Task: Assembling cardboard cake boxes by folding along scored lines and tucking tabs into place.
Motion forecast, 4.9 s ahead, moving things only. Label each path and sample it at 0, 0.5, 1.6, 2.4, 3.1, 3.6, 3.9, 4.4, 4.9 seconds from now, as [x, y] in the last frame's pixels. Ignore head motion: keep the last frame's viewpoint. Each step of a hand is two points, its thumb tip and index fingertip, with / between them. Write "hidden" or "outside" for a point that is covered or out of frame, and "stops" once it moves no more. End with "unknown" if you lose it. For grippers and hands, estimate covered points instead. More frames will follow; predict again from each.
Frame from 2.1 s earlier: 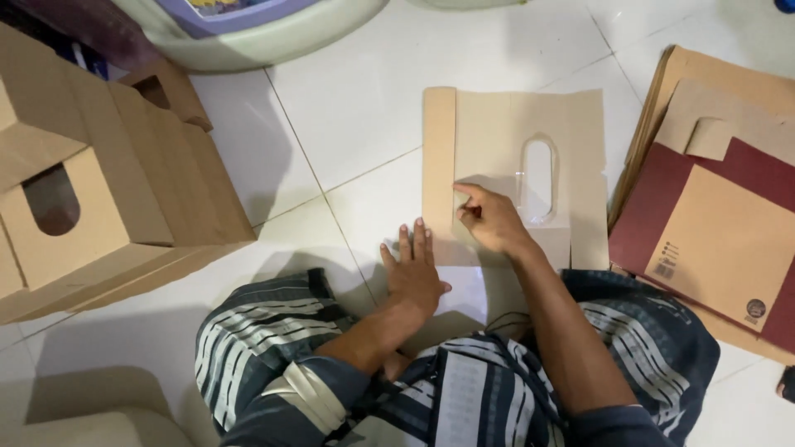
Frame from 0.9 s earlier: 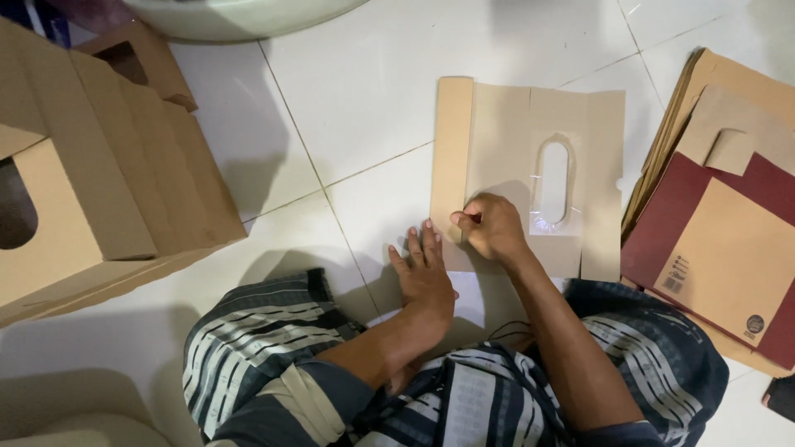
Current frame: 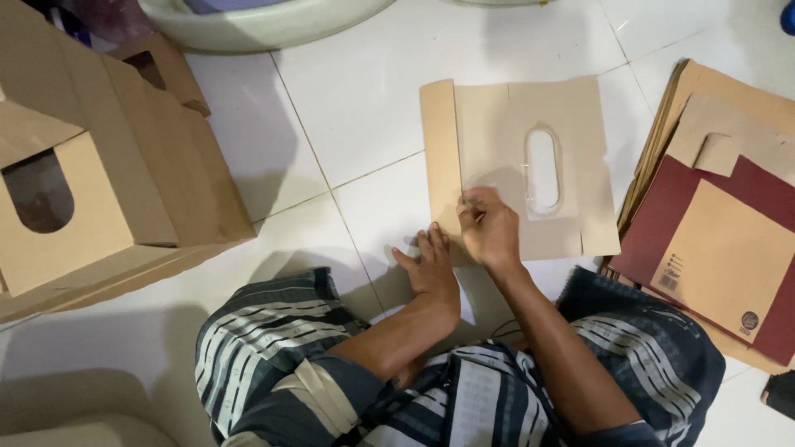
flat cardboard cake box blank with oval window: [517, 171] [518, 171] [518, 168] [522, 171] [521, 174] [528, 175] [525, 185] [507, 199] [529, 215]
left hand: [434, 279]/[443, 241] [432, 281]/[446, 242] [424, 296]/[446, 244] [416, 301]/[447, 246] [420, 295]/[447, 246] [448, 261]/[443, 252] [440, 209]/[425, 198] [435, 174]/[428, 165] [467, 208]/[467, 197]
right hand: [461, 206]/[465, 197] [442, 201]/[433, 203] [429, 115]/[425, 115] [439, 162]/[439, 157] [448, 215]/[446, 208] [451, 224]/[447, 221] [447, 221]/[476, 211] [426, 296]/[430, 271] [542, 175]/[587, 109]

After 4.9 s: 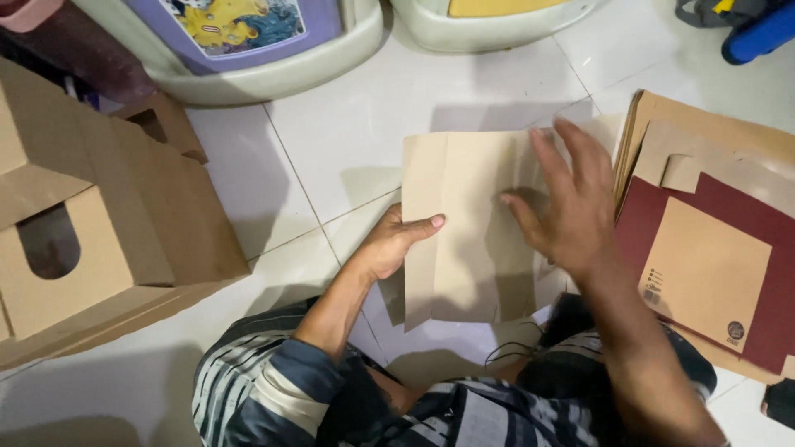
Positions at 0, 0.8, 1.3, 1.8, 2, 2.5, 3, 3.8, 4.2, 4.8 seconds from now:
flat cardboard cake box blank with oval window: [499, 226] [484, 242] [483, 241] [482, 245] stops
left hand: [443, 223]/[443, 213] [416, 211]/[404, 198] [413, 219]/[411, 176] [414, 225]/[427, 197] [421, 234]/[428, 205] [455, 252]/[449, 214] stops
right hand: [504, 188]/[533, 129] [447, 196]/[439, 158] [443, 193]/[441, 188] [440, 229]/[444, 198] [433, 240]/[443, 205] [479, 189]/[475, 191] [469, 193]/[467, 197] [428, 185]/[424, 191] [428, 187]/[424, 193] [464, 192]/[462, 197]

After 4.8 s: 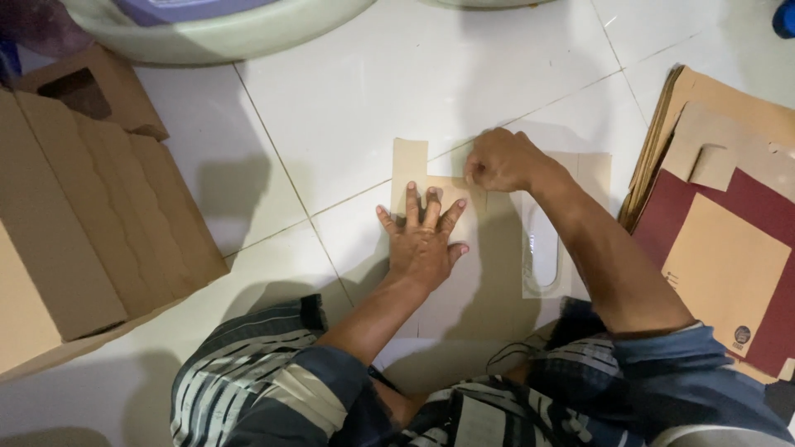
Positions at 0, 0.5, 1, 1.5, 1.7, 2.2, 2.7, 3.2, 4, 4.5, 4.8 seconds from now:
flat cardboard cake box blank with oval window: [494, 243] [496, 244] [479, 234] [473, 240] [477, 243] [471, 236] [474, 237] [473, 236] [468, 240] stops
left hand: [462, 245]/[460, 202] [463, 243]/[460, 202] [442, 232]/[440, 191] [446, 235]/[432, 192] [446, 237]/[442, 192] [444, 242]/[459, 195] [443, 241]/[451, 192] [454, 240]/[463, 197] stops
right hand: [479, 177]/[476, 181] [499, 177]/[494, 179] [486, 188]/[481, 131] [485, 182]/[482, 153] [482, 214]/[471, 185] [484, 217]/[475, 193] [481, 205]/[467, 177] [484, 206]/[473, 195] [465, 175]/[464, 177] [492, 175]/[488, 175] [498, 176]/[492, 176]

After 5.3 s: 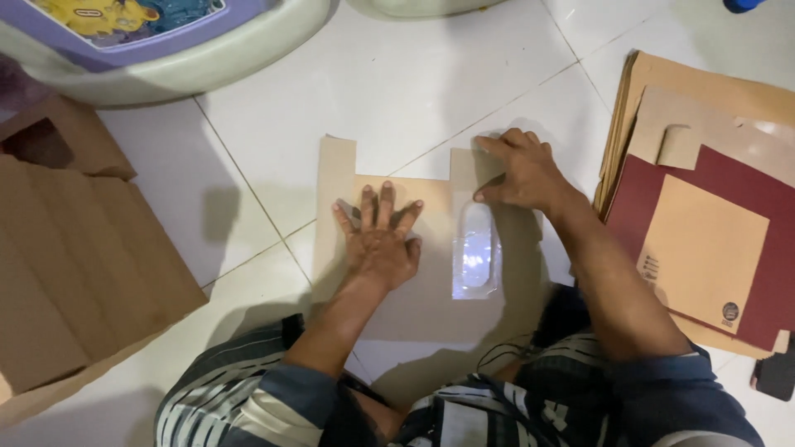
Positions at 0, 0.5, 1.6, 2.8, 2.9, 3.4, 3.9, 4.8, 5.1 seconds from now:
flat cardboard cake box blank with oval window: [429, 246] [405, 257] [402, 262] stops
left hand: [415, 241]/[416, 205] [401, 228]/[367, 202] [430, 253]/[429, 213] [439, 260]/[430, 221] [439, 260]/[440, 220] stops
right hand: [476, 201]/[474, 143] [461, 201]/[454, 167] [460, 251]/[449, 224] [500, 215]/[483, 200] [502, 197]/[487, 187] [483, 194]/[479, 202] [467, 191]/[466, 198] [424, 188]/[428, 193] [442, 184]/[448, 190]

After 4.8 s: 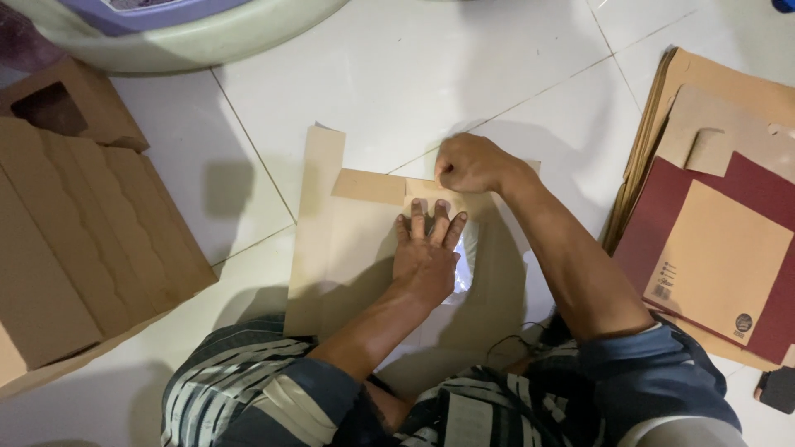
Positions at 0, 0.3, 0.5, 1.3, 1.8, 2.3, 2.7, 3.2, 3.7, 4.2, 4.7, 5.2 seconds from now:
flat cardboard cake box blank with oval window: [412, 253] [414, 254] [411, 252] [393, 248] [388, 255] [381, 258] [381, 258] [383, 257] [381, 258] [380, 258] [381, 257] [393, 250]
left hand: [454, 255]/[460, 216] [455, 254]/[459, 215] [456, 253]/[459, 213] [449, 245]/[436, 208] [460, 246]/[468, 212] [457, 249]/[477, 211] [455, 247]/[475, 210] [456, 250]/[477, 213] [456, 249]/[476, 214] [456, 249]/[474, 214] [457, 247]/[477, 213] [412, 182]/[416, 171]
right hand: [445, 179]/[449, 185] [464, 177]/[470, 183] [489, 181]/[494, 189] [501, 200]/[514, 164] [516, 198]/[508, 190] [493, 212]/[493, 207] [489, 206]/[484, 196] [520, 194]/[508, 196] [508, 195]/[504, 200] [478, 192]/[475, 193] [517, 197]/[511, 198] [501, 238]/[500, 184]

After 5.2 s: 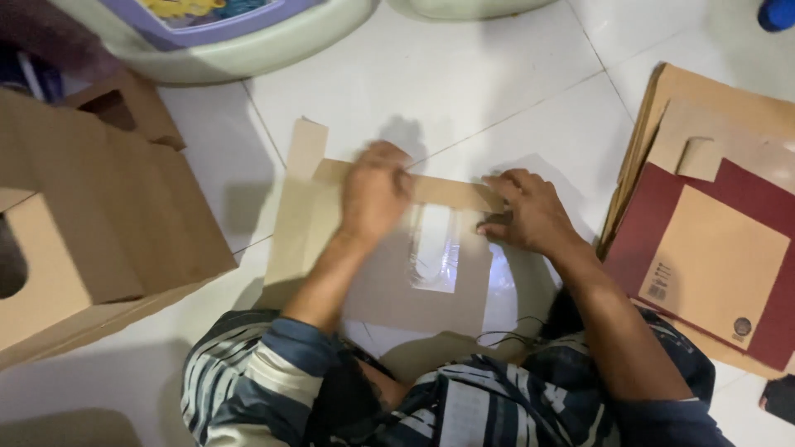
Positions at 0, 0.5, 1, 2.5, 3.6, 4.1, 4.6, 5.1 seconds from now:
flat cardboard cake box blank with oval window: [385, 241] [455, 233] [508, 241] [485, 253] [481, 254] stops
left hand: [403, 178]/[408, 168] [366, 169]/[365, 159] [453, 184]/[466, 188] [401, 187]/[384, 153] [394, 205]/[395, 182] [386, 207]/[397, 189] [425, 230]/[407, 193] [437, 239]/[408, 193]
right hand: [487, 233]/[485, 183] [565, 172]/[551, 160] [497, 184]/[522, 123] [445, 216]/[436, 193] [453, 212]/[425, 195] [448, 213]/[430, 199] [448, 212]/[428, 197] [421, 178]/[417, 181]

